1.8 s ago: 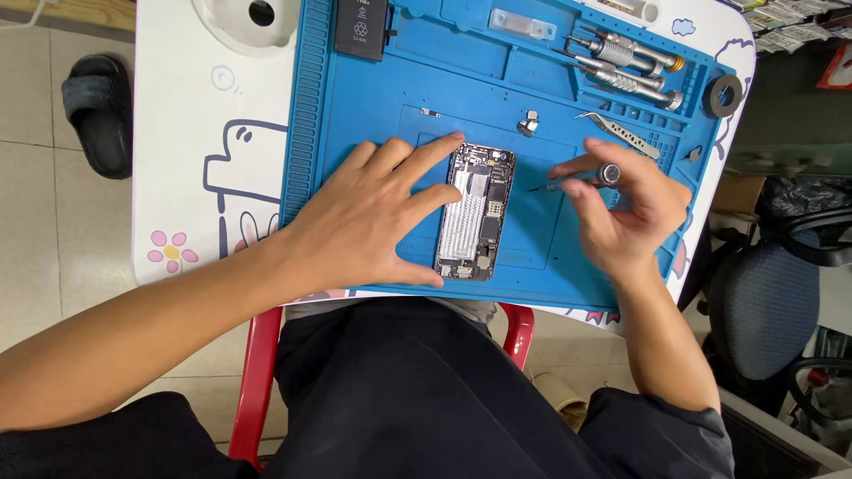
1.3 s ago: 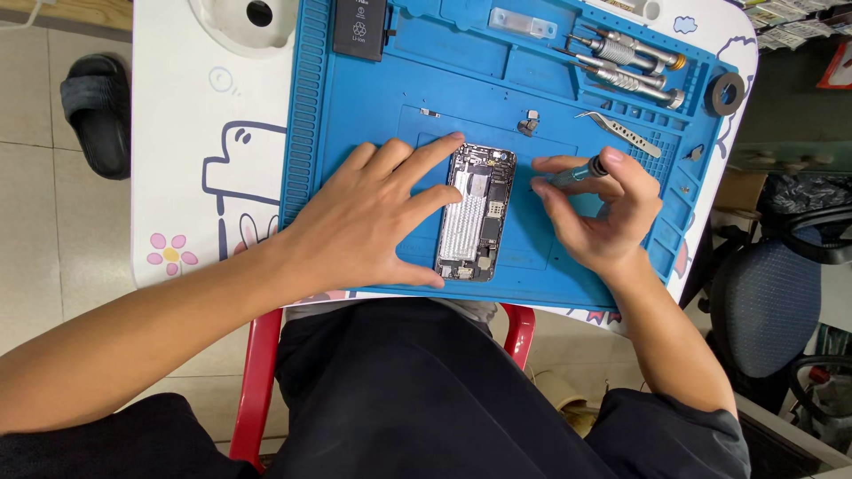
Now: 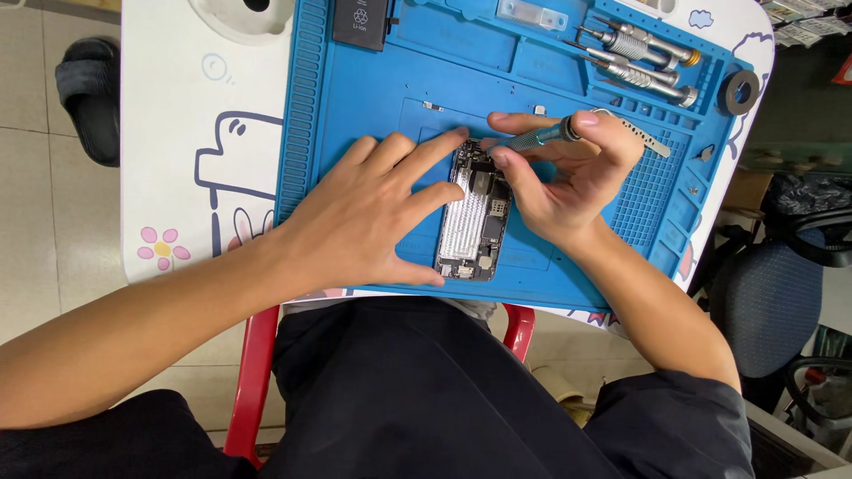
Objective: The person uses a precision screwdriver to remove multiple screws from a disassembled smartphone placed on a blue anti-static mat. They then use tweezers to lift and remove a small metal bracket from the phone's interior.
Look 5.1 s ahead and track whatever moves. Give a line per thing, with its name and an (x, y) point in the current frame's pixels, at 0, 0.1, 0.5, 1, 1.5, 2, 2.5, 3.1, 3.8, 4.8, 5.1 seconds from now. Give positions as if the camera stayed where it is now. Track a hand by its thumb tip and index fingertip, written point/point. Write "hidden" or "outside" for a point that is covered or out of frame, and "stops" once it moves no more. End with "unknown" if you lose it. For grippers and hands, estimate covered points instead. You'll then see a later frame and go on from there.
blue precision screwdriver: (532, 138) (533, 138) (554, 125) (530, 139) (516, 148) (519, 141) (515, 138) (520, 138) (521, 139) (520, 140) (527, 134)
right hand: (502, 149)/(579, 123) (504, 149)/(582, 123) (521, 132)/(603, 111) (501, 148)/(571, 124) (490, 160)/(559, 137) (508, 144)/(551, 125) (518, 143)/(549, 123) (495, 142)/(560, 121) (493, 153)/(559, 117) (510, 153)/(551, 125) (505, 142)/(564, 113)

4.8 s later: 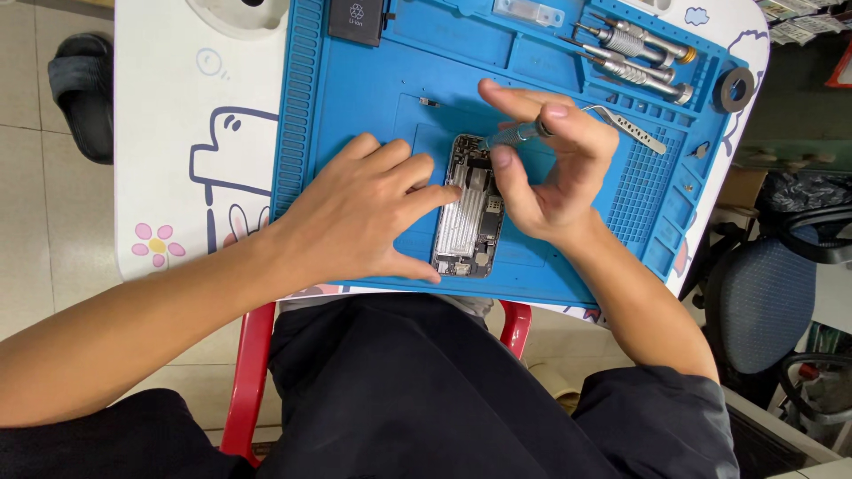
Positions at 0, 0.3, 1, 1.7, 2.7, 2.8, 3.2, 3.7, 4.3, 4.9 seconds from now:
blue precision screwdriver: (515, 134) (523, 128) (531, 124) (516, 136) (517, 134) (522, 136) (534, 135) (529, 115) (560, 108) (563, 110)
left hand: (437, 285)/(449, 190) (436, 285)/(447, 189) (436, 284)/(446, 190) (437, 284)/(447, 187) (436, 284)/(449, 187) (436, 285)/(448, 187) (437, 284)/(448, 186) (436, 285)/(445, 191) (400, 75)/(382, 78) (381, 29)/(381, 41)
right hand: (506, 147)/(547, 119) (501, 137)/(560, 107) (508, 134)/(568, 100) (506, 141)/(552, 117) (506, 139)/(553, 115) (511, 142)/(558, 121) (519, 141)/(574, 118) (521, 116)/(584, 107) (548, 106)/(621, 98) (552, 111)/(622, 103)

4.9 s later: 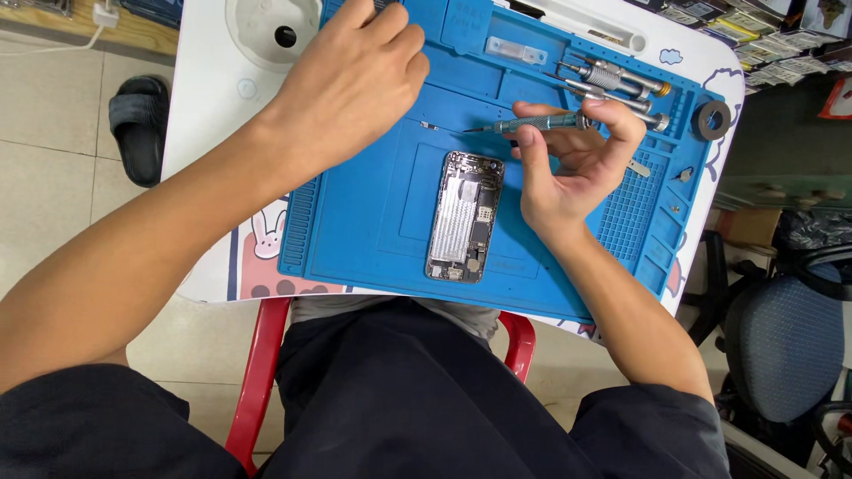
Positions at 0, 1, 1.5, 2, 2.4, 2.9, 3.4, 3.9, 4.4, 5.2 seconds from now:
small metal bracket: (430, 126) (430, 126) (430, 126) (430, 126) (432, 127) hidden hidden hidden (416, 91) (416, 91)
left hand: (387, 59)/(387, 69) (407, 77)/(404, 102) (415, 64)/(408, 76) (410, 84)/(398, 80) (425, 133)/(408, 126) (393, 101)/(390, 139) (377, 60)/(386, 102) (369, 67)/(374, 111) (434, 141)/(424, 126) (424, 136)/(416, 145)

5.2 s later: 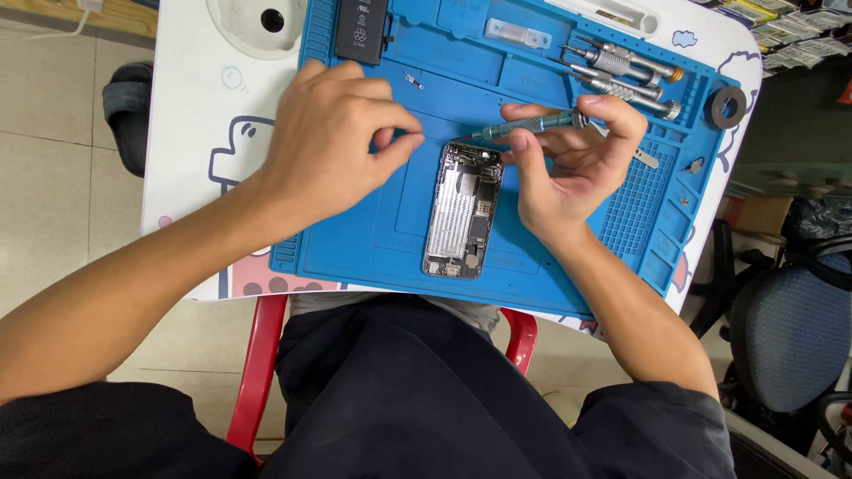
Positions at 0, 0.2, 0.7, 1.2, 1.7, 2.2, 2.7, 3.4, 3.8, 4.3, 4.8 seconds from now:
blue precision screwdriver: (531, 125) (531, 124) (529, 120) (527, 120) (530, 119) (525, 127) (514, 126) (506, 117) (494, 126) stops
left hand: (423, 130)/(414, 140) (356, 103)/(355, 106) (330, 109)/(335, 105) (326, 111)/(336, 106) (393, 184)/(385, 161) (447, 281)/(458, 217) stops
right hand: (524, 125)/(583, 113) (522, 124)/(581, 112) (524, 123)/(582, 107) (522, 124)/(581, 108) (527, 120)/(582, 104) (513, 133)/(556, 109) (503, 130)/(542, 107) (485, 122)/(530, 91) (491, 131)/(515, 102) (485, 128)/(523, 100) (502, 129)/(518, 94)

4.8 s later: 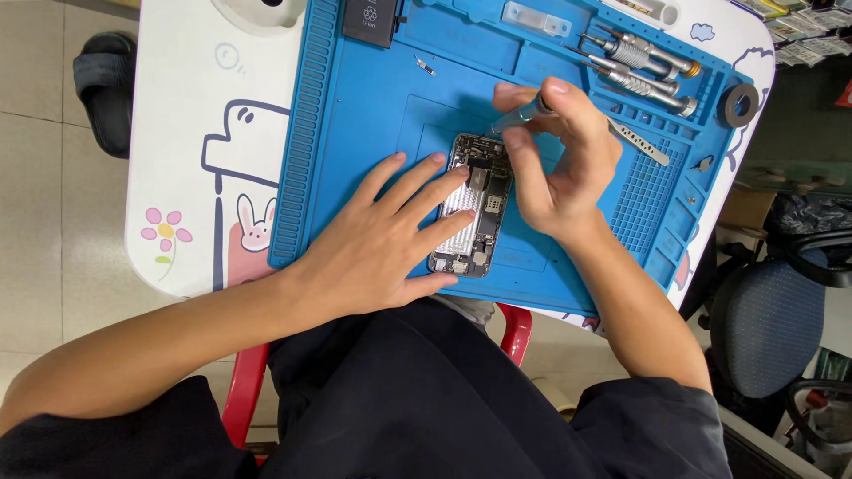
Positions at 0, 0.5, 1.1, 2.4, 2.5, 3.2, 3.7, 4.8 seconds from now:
right hand: (522, 123)/(549, 88) (502, 133)/(557, 96) (525, 130)/(545, 95) (514, 126)/(553, 112) (535, 127)/(550, 109) (505, 131)/(558, 109) (526, 126)/(558, 108) (500, 123)/(555, 115)

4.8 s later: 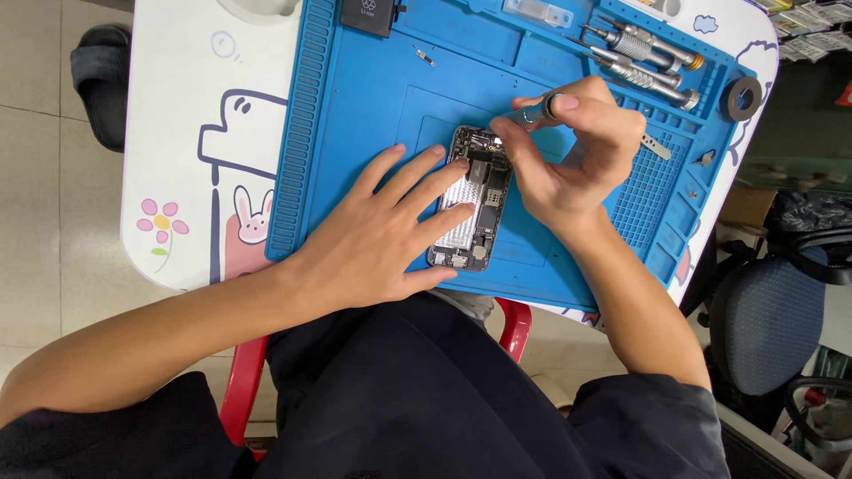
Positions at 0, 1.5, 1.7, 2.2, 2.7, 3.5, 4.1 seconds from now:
blue precision screwdriver: (527, 116) (554, 88) (537, 94) (537, 97) (533, 107) (501, 121) (507, 119)
right hand: (501, 114)/(557, 105) (547, 88)/(613, 63) (525, 99)/(592, 76) (522, 102)/(589, 81) (518, 111)/(581, 93) (493, 126)/(534, 111) (492, 141)/(542, 114)

